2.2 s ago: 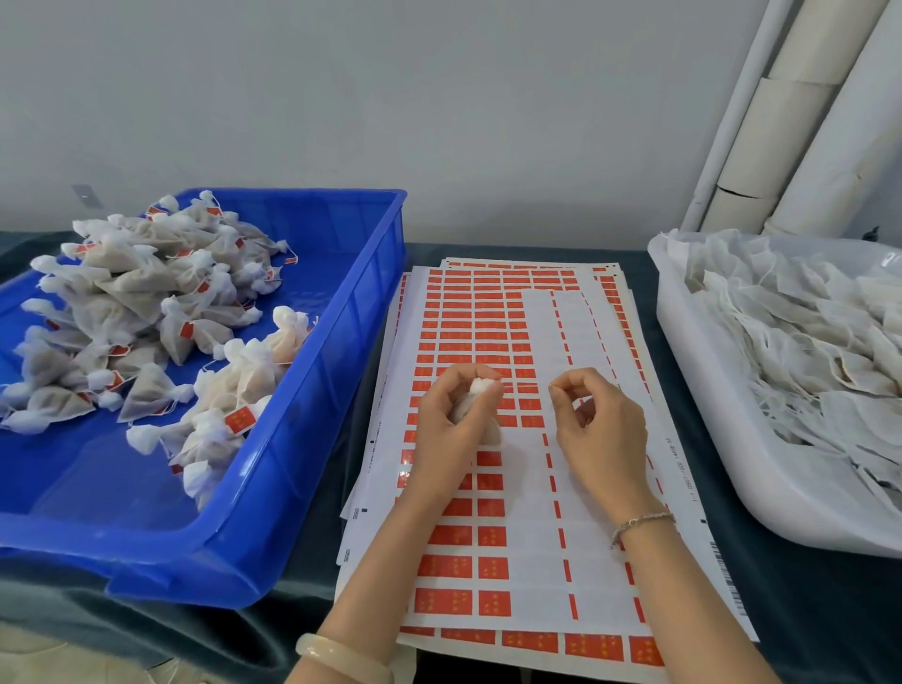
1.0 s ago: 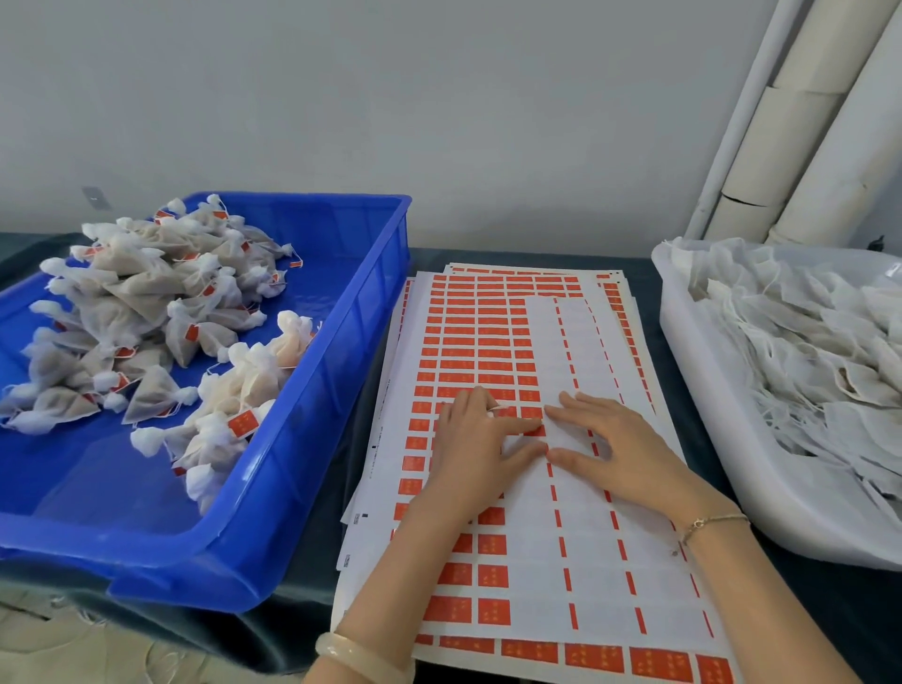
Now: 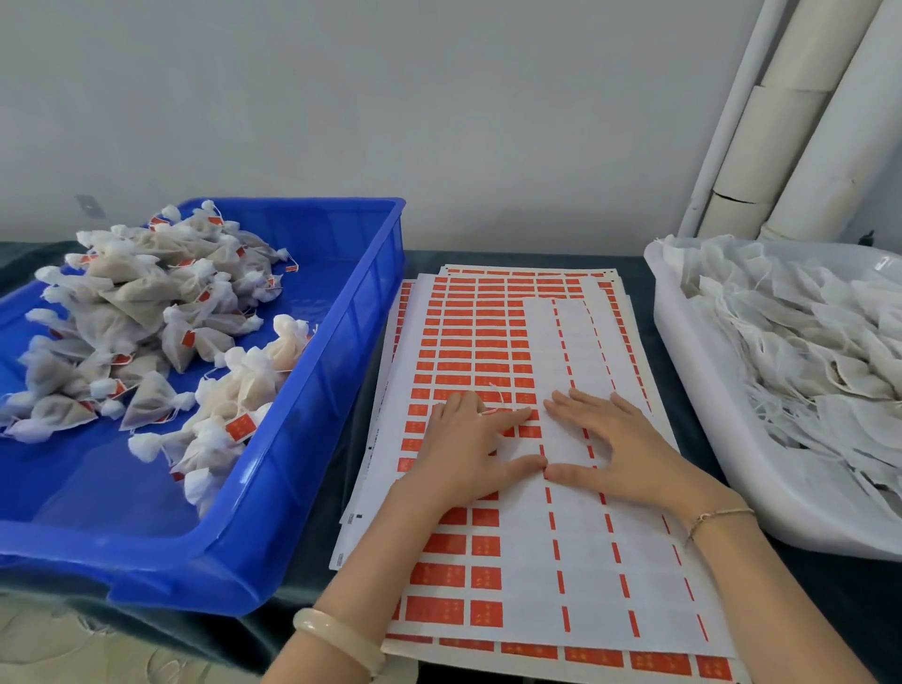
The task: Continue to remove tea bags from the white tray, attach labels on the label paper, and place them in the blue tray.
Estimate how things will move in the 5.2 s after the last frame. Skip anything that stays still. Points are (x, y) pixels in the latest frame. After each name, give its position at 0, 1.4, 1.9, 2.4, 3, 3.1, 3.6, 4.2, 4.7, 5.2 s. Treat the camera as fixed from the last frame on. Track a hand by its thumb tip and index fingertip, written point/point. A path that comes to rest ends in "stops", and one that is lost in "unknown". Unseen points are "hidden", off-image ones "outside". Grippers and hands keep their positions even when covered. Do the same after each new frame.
white tea bag with string: hidden hidden hidden hidden hidden hidden hidden (469, 406) (467, 410) (483, 432)
small red sticker label: (530, 432) (530, 432) (531, 431) (528, 426) (527, 426) (526, 424) (518, 414) (502, 396) (514, 399) (537, 409)
left hand: (543, 451)/(527, 399) (542, 438)/(528, 407) (546, 430)/(541, 413) (541, 419)/(535, 408) (539, 420)/(534, 412) (535, 416)/(531, 410) (521, 402)/(518, 400) (503, 381)/(499, 384) (514, 382)/(512, 387) (501, 376)/(511, 363)
right hand: (544, 466)/(541, 396) (556, 451)/(553, 405) (558, 449)/(553, 406) (555, 448)/(553, 404) (556, 450)/(554, 404) (556, 449)/(554, 403) (558, 449)/(555, 403) (558, 449)/(555, 403) (538, 441)/(542, 381) (544, 399)/(546, 373)

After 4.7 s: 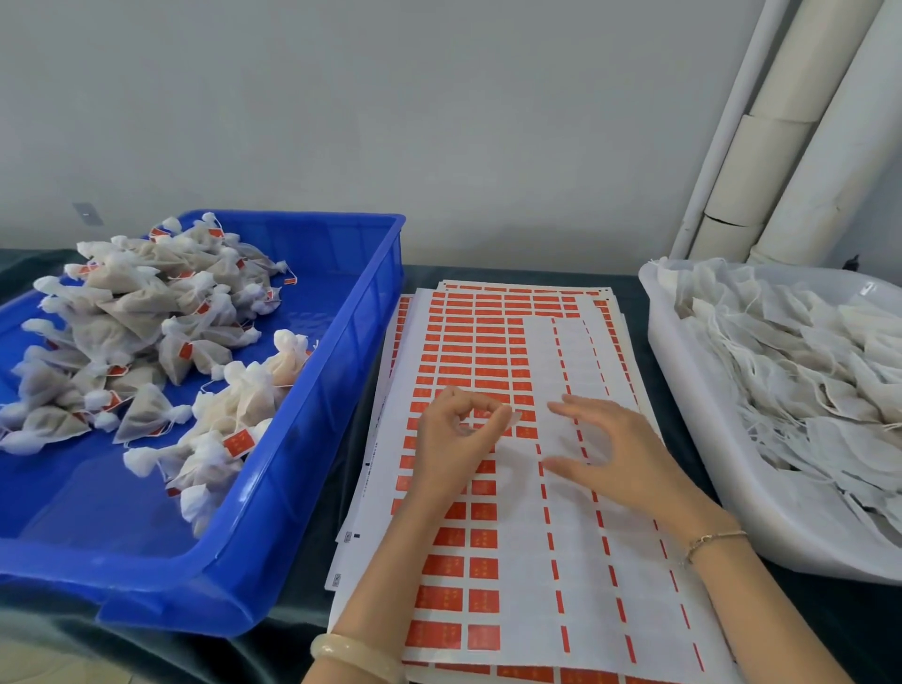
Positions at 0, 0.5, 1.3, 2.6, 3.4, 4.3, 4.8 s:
white tea bag with string: (465, 427) (481, 451) (491, 461) (487, 445) stops
small red sticker label: (512, 417) (535, 428) (536, 413) (535, 431) (538, 420) (533, 429) (529, 426)
left hand: (511, 401)/(509, 405) (499, 395)/(509, 382) (505, 405)/(516, 419) (534, 434)/(534, 433) (522, 425)/(529, 421) stops
right hand: (535, 460)/(539, 400) (541, 419)/(544, 393) (552, 406)/(511, 425) (542, 434)/(537, 414) (549, 418)/(545, 398) (536, 425)/(537, 415) (536, 429)/(535, 415)

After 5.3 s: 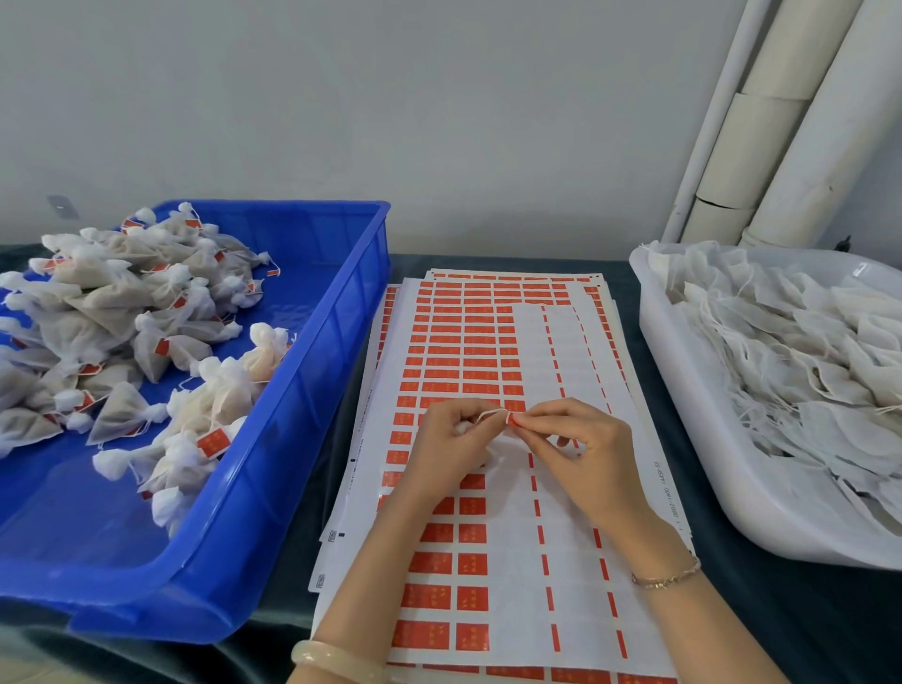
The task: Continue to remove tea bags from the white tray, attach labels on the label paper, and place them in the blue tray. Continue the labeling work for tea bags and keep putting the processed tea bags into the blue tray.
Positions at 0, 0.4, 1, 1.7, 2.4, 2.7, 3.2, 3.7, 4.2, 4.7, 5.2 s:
white tea bag with string: (479, 454) (480, 457) (482, 456) (477, 438) (483, 427) (489, 417) (264, 322) (245, 372) (221, 386) stops
left hand: (505, 407)/(518, 414) (503, 407)/(516, 417) (504, 405)/(512, 426) (513, 419)/(520, 413) (493, 395)/(492, 386) (494, 399)/(494, 384) (245, 301)/(265, 295) (208, 376)/(220, 334) (588, 352)/(604, 325) (763, 421)/(752, 410) (795, 416)/(797, 413)
right hand: (519, 436)/(515, 408) (515, 443)/(511, 413) (518, 439)/(515, 408) (520, 428)/(523, 415) (525, 420)/(523, 404) (490, 422)/(490, 395) (246, 323)/(248, 305) (212, 374)/(221, 348) (607, 350)/(604, 330) (748, 456)/(757, 417) (817, 422)/(807, 435)

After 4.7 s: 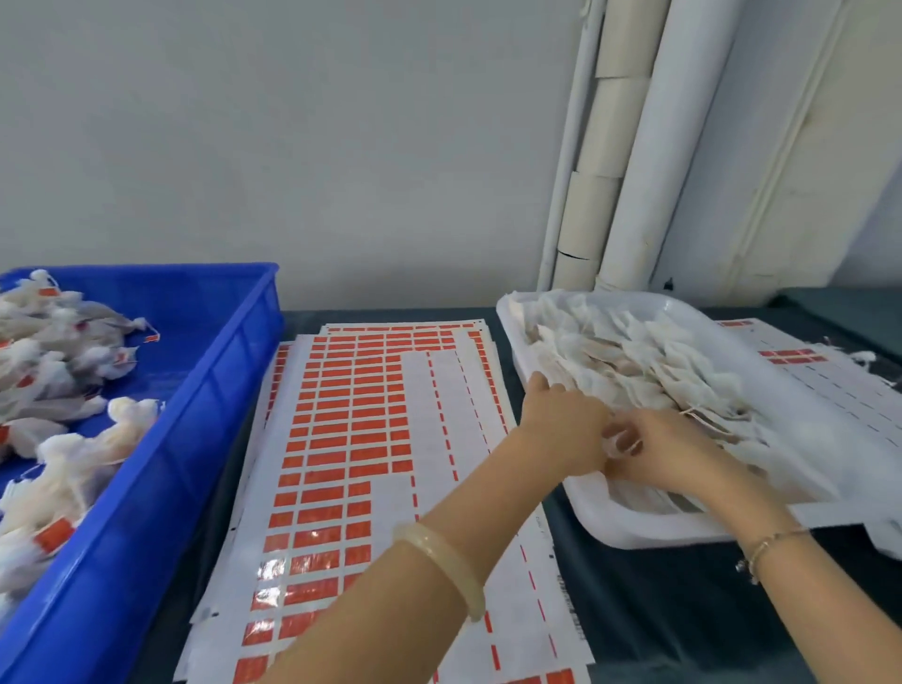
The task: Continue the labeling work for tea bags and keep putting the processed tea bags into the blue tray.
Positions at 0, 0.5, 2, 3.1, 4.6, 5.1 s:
white tea bag with string: (623, 444) (634, 446) (366, 468) (367, 482) (376, 517) (371, 518)
left hand: (593, 436)/(587, 428) (617, 429)/(621, 426) (361, 439)/(370, 447) (369, 439)/(356, 414) (385, 465)/(390, 475) (390, 459)/(392, 476)
right hand: (587, 467)/(595, 433) (631, 432)/(627, 443) (379, 439)/(384, 424) (380, 449)/(380, 440) (403, 452)/(409, 450) (425, 438)/(427, 440)

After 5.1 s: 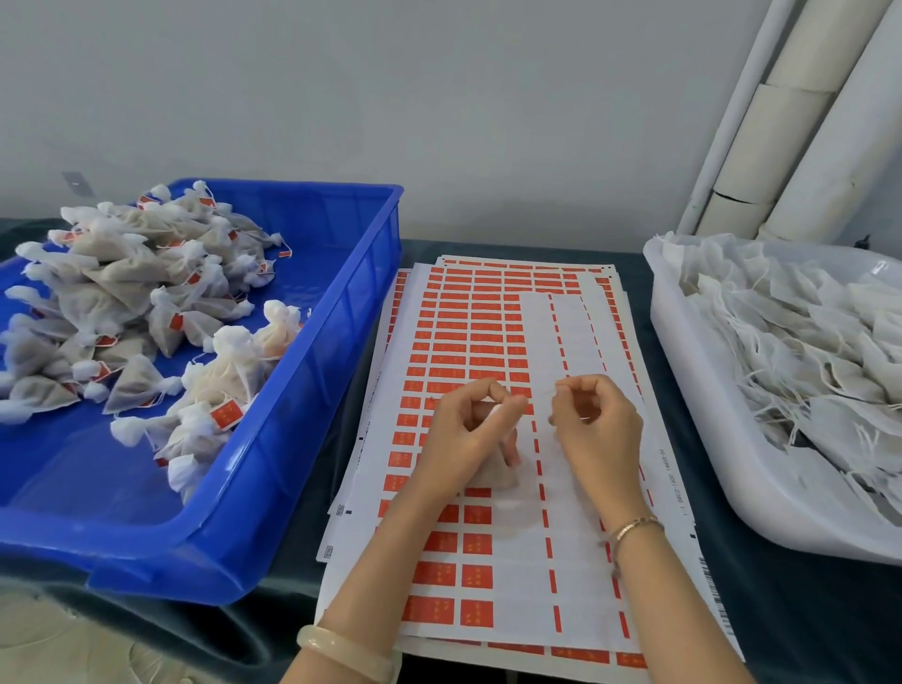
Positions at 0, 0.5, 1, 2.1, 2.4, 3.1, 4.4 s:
white tea bag with string: (495, 454) (517, 417) (478, 392) (493, 376) (480, 388) (515, 398) (511, 419)
left hand: (524, 399)/(521, 416) (514, 385)/(535, 392) (479, 364)/(509, 381) (496, 390)/(499, 366) (481, 365)/(496, 361) (507, 383)/(522, 377) (508, 387)/(524, 398)
right hand: (556, 384)/(559, 386) (598, 355)/(585, 342) (569, 377)/(557, 377) (496, 407)/(493, 400) (513, 393)/(512, 380) (525, 389)/(530, 376) (521, 397)/(521, 391)

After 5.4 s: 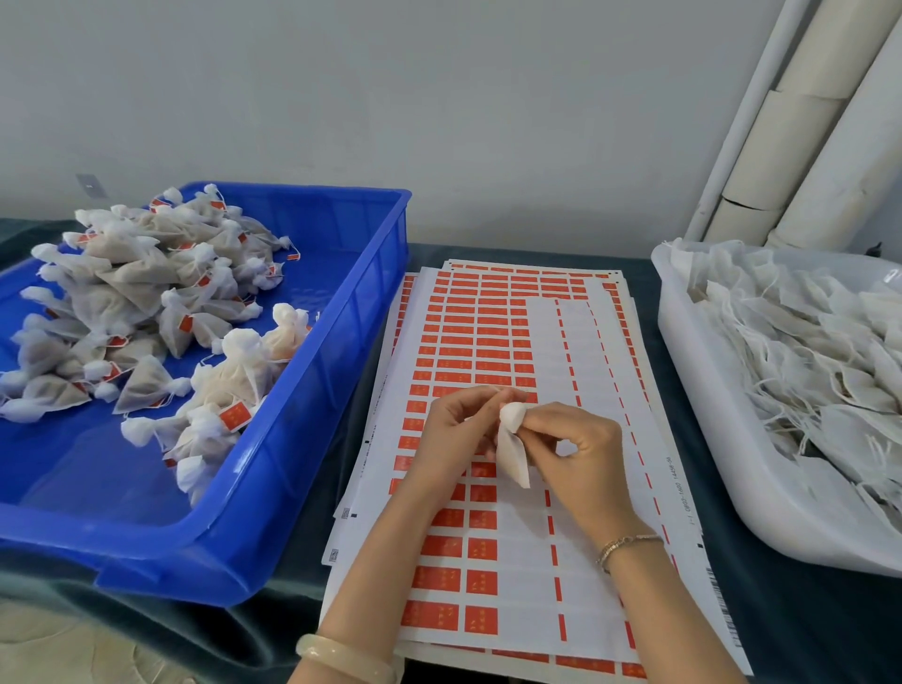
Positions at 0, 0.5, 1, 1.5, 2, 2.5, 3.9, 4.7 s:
white tea bag with string: (512, 443) (507, 446) (506, 446) (514, 426) (512, 429) (509, 441) (470, 407) (474, 409)
left hand: (506, 390)/(523, 387) (506, 389)/(527, 393) (505, 391)/(524, 390) (530, 402)/(538, 400) (515, 392)/(526, 401) (533, 409)/(529, 407) (484, 370)/(487, 365) (497, 390)/(507, 366)
right hand: (511, 431)/(509, 403) (505, 432)/(499, 408) (499, 432)/(500, 406) (510, 417)/(513, 405) (526, 404)/(517, 418) (536, 396)/(536, 402) (519, 406)/(522, 409) (526, 429)/(540, 379)

